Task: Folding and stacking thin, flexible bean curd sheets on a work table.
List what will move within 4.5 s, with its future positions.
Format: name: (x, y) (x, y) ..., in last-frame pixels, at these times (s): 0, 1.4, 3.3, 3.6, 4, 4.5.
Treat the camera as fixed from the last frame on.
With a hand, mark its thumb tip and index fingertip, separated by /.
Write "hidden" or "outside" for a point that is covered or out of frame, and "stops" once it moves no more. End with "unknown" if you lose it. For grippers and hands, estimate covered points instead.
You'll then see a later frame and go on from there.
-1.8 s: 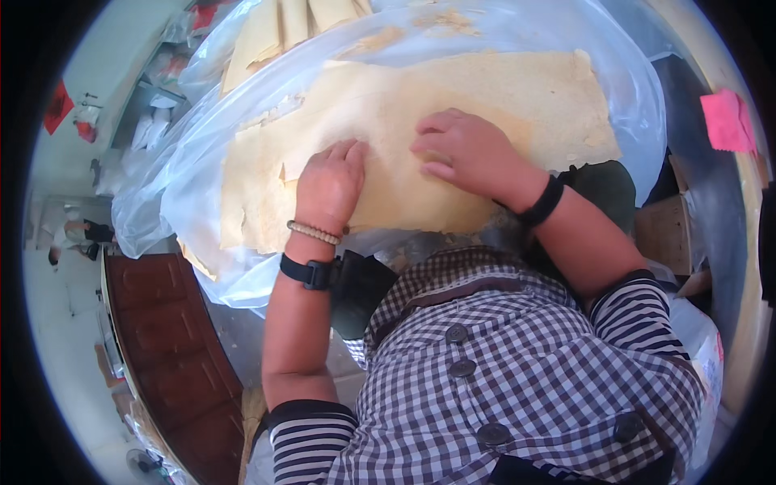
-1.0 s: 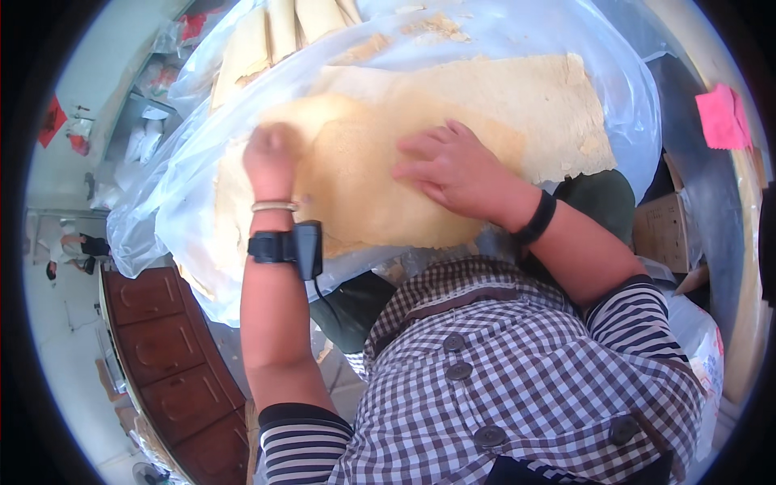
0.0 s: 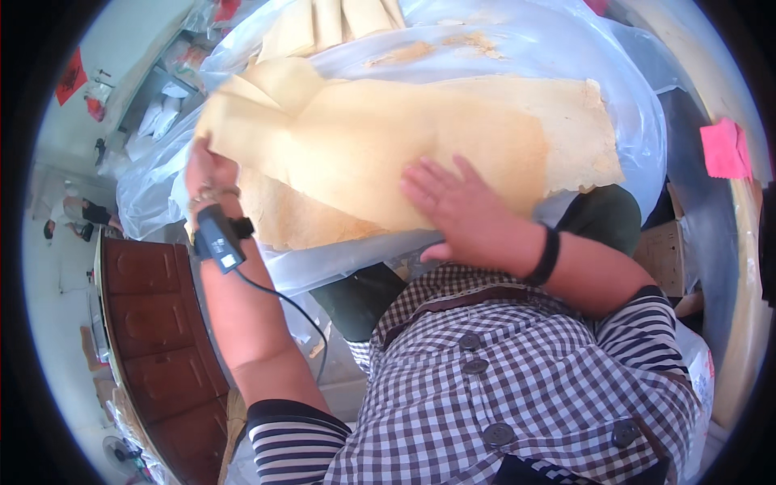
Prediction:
pale yellow bean curd sheet: (370, 152) (467, 148) (448, 97) (455, 91) (421, 131) (403, 140)
left hand: (207, 136)/(217, 128) (326, 106)/(308, 73) (411, 135)/(393, 136) (443, 162)/(454, 143) (297, 116)/(319, 98) (383, 194)/(387, 171)
right hand: (429, 217)/(419, 175) (519, 214)/(516, 230) (484, 172)/(477, 137) (506, 167)/(496, 151) (518, 176)/(510, 148) (511, 198)/(502, 168)

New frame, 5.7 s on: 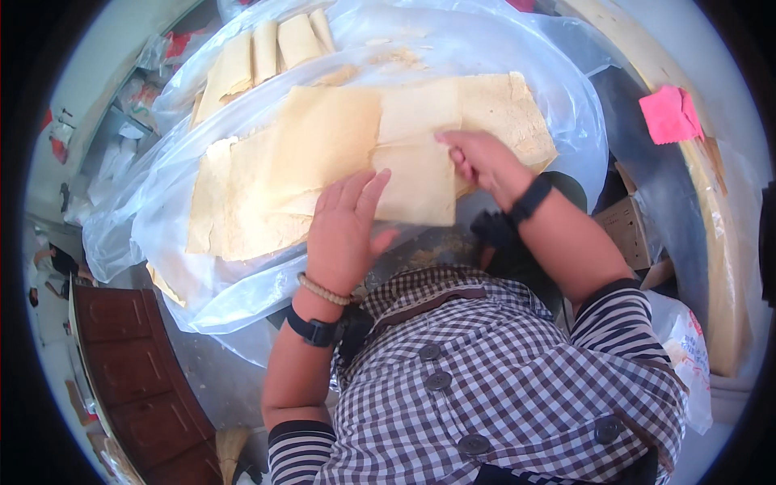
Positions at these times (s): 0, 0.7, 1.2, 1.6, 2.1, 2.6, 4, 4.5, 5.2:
pale yellow bean curd sheet: (364, 152) (320, 178) (318, 175) (314, 172) (313, 194) (317, 183) (296, 40) (289, 40) (289, 40)
pale yellow bean curd sheet: hidden (402, 119) (402, 119) (402, 119) (402, 119) (402, 119) (402, 119) (402, 119) (387, 128)
left hand: (381, 223)/(384, 184) (321, 253)/(323, 235) (293, 213)/(281, 237) (335, 233)/(312, 194) (266, 226)/(276, 227) (338, 218)/(318, 182) (306, 82)/(289, 81) (396, 215)/(396, 182) (467, 151)/(463, 136)
right hand: (435, 132)/(450, 150) (422, 163)/(405, 127) (395, 158)/(406, 149) (390, 193)/(367, 166) (396, 156)/(412, 154) (371, 149)/(387, 139) (410, 198)/(401, 156) (549, 129)/(551, 144) (525, 105)/(502, 111)

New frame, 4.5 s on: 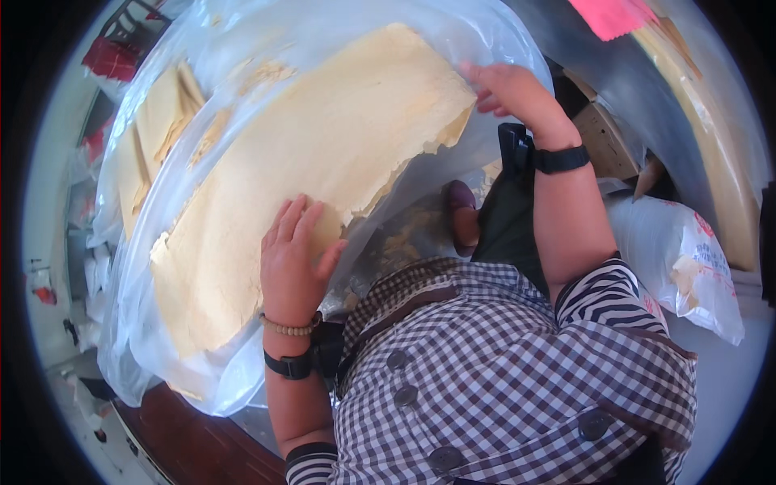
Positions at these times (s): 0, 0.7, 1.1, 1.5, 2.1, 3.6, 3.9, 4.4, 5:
pale yellow bean curd sheet: (303, 164) (282, 158) (295, 141) (311, 120) (291, 171) (88, 270) (234, 204) (254, 231) (278, 219)
left hand: (329, 242)/(313, 210) (361, 152)/(353, 134) (334, 94)/(320, 101) (271, 124)/(273, 128) (224, 281)/(227, 282) (82, 303)/(90, 296) (281, 215)/(263, 194) (247, 319)/(226, 310) (254, 338)/(223, 316)
right hand: (461, 72)/(474, 84) (419, 58)/(399, 75) (401, 64)/(391, 78) (383, 57)/(383, 64) (424, 23)/(437, 28) (298, 187)/(284, 155) (307, 141)/(303, 152) (274, 142)/(236, 110) (374, 206)/(351, 200)

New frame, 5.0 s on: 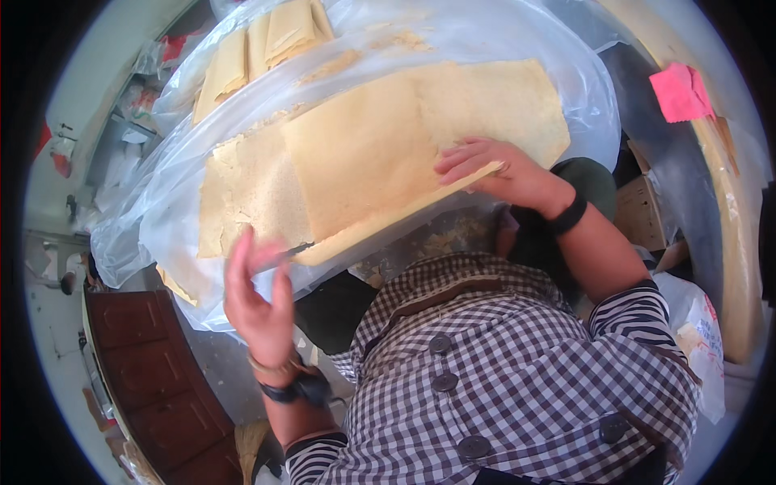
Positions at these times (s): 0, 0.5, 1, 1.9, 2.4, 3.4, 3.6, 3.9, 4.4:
pale yellow bean curd sheet: (382, 158) (356, 147) (349, 133) (358, 150) (351, 163) (241, 45) stops
pale yellow bean curd sheet: (473, 115) (473, 115) (473, 115) (473, 115) (473, 115) (473, 115) (473, 115) (473, 115) (400, 108)
left hand: (291, 268)/(275, 229) (315, 185)/(309, 191) (339, 190)/(323, 163) (338, 180)/(316, 155) (361, 198)/(350, 161) (254, 60)/(249, 57) (381, 169)/(387, 126) (421, 184)/(419, 154) (434, 167)/(433, 148)
right hand: (462, 188)/(444, 175) (422, 131)/(436, 129) (401, 176)/(383, 141) (403, 121)/(423, 118) (382, 173)/(375, 127) (445, 102)/(434, 87) (529, 53)/(505, 54) (582, 99)/(570, 104) (506, 100)/(521, 110)

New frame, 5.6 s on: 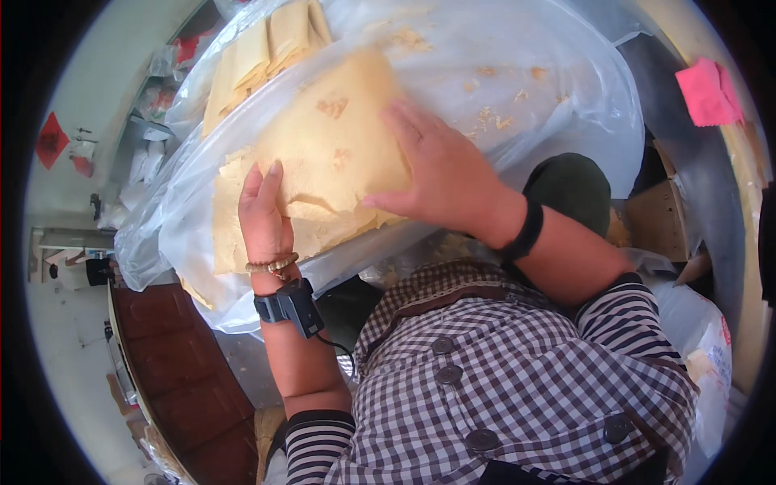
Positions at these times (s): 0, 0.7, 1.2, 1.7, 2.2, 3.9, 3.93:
pale yellow bean curd sheet: (333, 145) (347, 136) (333, 157) (321, 159) (278, 163) (378, 158) (378, 159)
pale yellow bean curd sheet: hidden (434, 112) (339, 111) stops
left hand: (273, 168)/(274, 150) (255, 167)/(248, 148) (268, 211)/(253, 195) (406, 190)/(367, 157) (266, 192)/(279, 199) (374, 228)/(370, 222) (386, 235)/(382, 227)
right hand: (382, 172)/(396, 107) (475, 113)/(486, 124) (409, 102)/(432, 98) (368, 120)/(373, 138) (382, 177)/(373, 147) (459, 175)/(422, 147) (459, 177)/(423, 153)

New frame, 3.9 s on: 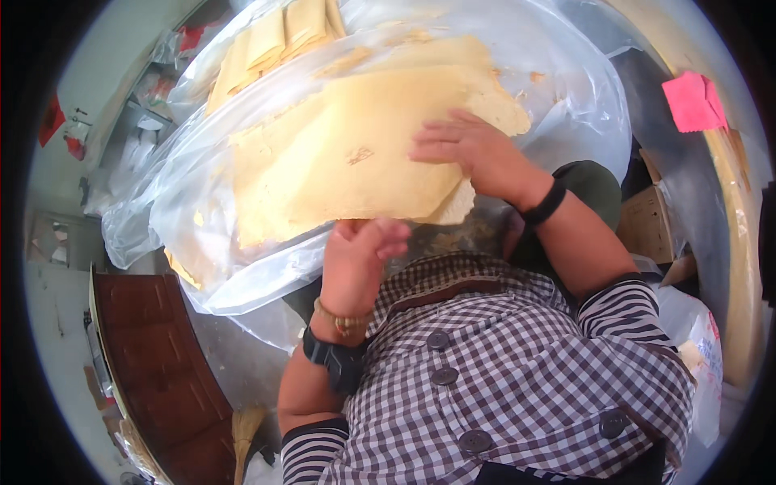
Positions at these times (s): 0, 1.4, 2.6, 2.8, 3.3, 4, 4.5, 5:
pale yellow bean curd sheet: (378, 148) (381, 125) (400, 128) (398, 116) (397, 123) (255, 22) (293, 25) (295, 26)
pale yellow bean curd sheet: (352, 89) (352, 89) (352, 89) (352, 89) (352, 89) (352, 89) (352, 89) (382, 104)
left hand: (381, 222)/(377, 215) (360, 158)/(339, 125) (346, 152)/(339, 154) (382, 141)/(356, 108) (426, 177)/(402, 128) (254, 46)/(250, 39) (306, 38)/(299, 40) (446, 148)/(444, 132)
right hand: (454, 173)/(422, 146) (443, 166)/(426, 129) (460, 110)/(462, 108) (448, 102)/(461, 108) (420, 153)/(414, 117) (456, 117)/(447, 86) (493, 80)/(487, 70) (525, 94)/(508, 108)

